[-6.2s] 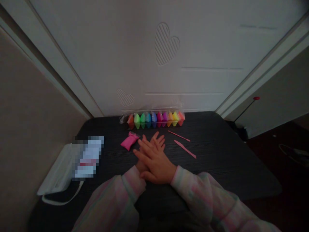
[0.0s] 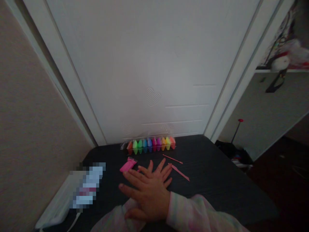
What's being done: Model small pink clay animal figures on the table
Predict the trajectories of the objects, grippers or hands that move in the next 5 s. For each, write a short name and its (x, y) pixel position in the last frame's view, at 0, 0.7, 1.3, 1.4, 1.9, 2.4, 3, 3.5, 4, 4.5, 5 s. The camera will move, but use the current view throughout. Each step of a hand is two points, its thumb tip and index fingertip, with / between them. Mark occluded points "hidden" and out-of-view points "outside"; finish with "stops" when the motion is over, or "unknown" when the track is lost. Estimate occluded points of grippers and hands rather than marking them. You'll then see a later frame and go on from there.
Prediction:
small pink clay ball: hidden hidden (150, 172) (150, 171) (156, 167) stops
right hand: (128, 214)/(120, 182) (136, 191)/(132, 170) (161, 167)/(159, 159) (159, 172)/(156, 164) (156, 173)/(155, 165) (156, 172)/(155, 164) (157, 171)/(155, 163) stops

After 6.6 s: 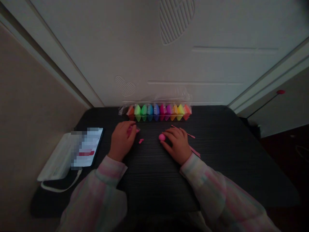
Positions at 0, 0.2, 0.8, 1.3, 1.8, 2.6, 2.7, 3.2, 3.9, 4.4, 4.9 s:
plastic packet of pink clay: (132, 130) (131, 132) (143, 134) (156, 144) (156, 151) (156, 155) (157, 154) (158, 157) (159, 166) (158, 166) (158, 162)
left hand: (137, 127)/(137, 124) (132, 129)/(130, 126) (146, 140)/(144, 128) (154, 148)/(159, 139) (157, 159)/(159, 147) (156, 159)/(158, 152) (156, 159)/(157, 151) (157, 161)/(154, 162) (159, 170)/(156, 167) (159, 173)/(152, 166) (162, 165)/(155, 159)
right hand: (163, 141)/(162, 135) (162, 141)/(162, 134) (166, 143)/(163, 136) (167, 146)/(158, 143) (162, 158)/(159, 152) (164, 160)/(164, 161) (165, 159)/(166, 162) (162, 164)/(166, 165) (163, 174)/(170, 176) (165, 167)/(162, 165) (163, 168)/(166, 170)

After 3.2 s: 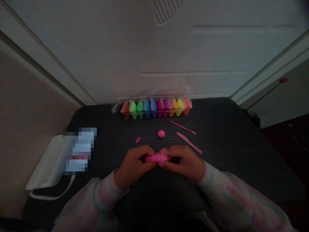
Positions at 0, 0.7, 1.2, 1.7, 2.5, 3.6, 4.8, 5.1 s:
plastic packet of pink clay: (156, 158) (158, 167) (157, 168) (157, 163) (159, 184) (151, 162) stops
left hand: (155, 162)/(153, 163) (158, 171)/(155, 169) (158, 176)/(151, 168) (161, 166)/(154, 160) (162, 202)/(150, 178) (154, 151)/(152, 153) (154, 153)/(155, 158) (155, 152)/(155, 157)
right hand: (161, 165)/(165, 166) (163, 176)/(171, 178) (165, 169)/(161, 166) (163, 169)/(166, 171) (168, 185)/(169, 185) (164, 164)/(159, 164) (165, 168)/(157, 168) (164, 169)/(158, 167)

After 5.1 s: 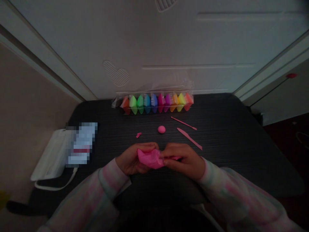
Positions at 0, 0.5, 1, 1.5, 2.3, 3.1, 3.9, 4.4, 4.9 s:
plastic packet of pink clay: (151, 159) (150, 158) (150, 159) (149, 161) (150, 159) (150, 155) stops
small lump of pink clay: (175, 158) (175, 158) (175, 162) (176, 162) (177, 163) (174, 158) (177, 158) (186, 146) (179, 155)
left hand: (155, 147)/(155, 152) (154, 145)/(155, 150) (155, 148)/(156, 150) (155, 149)/(156, 150) (157, 146)/(155, 149) (158, 166)/(158, 152) (160, 165)/(157, 150) (156, 160)/(154, 147) (158, 160)/(156, 149)
right hand: (163, 163)/(157, 161) (161, 162)/(158, 163) (162, 164)/(155, 163) (162, 168)/(156, 165) (161, 168)/(159, 166) (161, 161)/(165, 161) (161, 162)/(159, 162) (172, 142)/(167, 139) (163, 156)/(157, 155)

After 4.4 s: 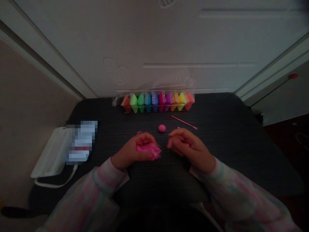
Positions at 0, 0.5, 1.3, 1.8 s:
plastic packet of pink clay: (149, 151) (151, 152) (153, 159) (151, 154)
small lump of pink clay: (186, 145) (179, 154) (183, 138) (186, 139)
left hand: (156, 159)/(155, 146) (158, 159)/(156, 147) (158, 164)/(159, 153) (154, 157)/(157, 149)
right hand: (173, 141)/(168, 138) (164, 155)/(158, 154) (177, 139)/(178, 142) (182, 135)/(181, 132)

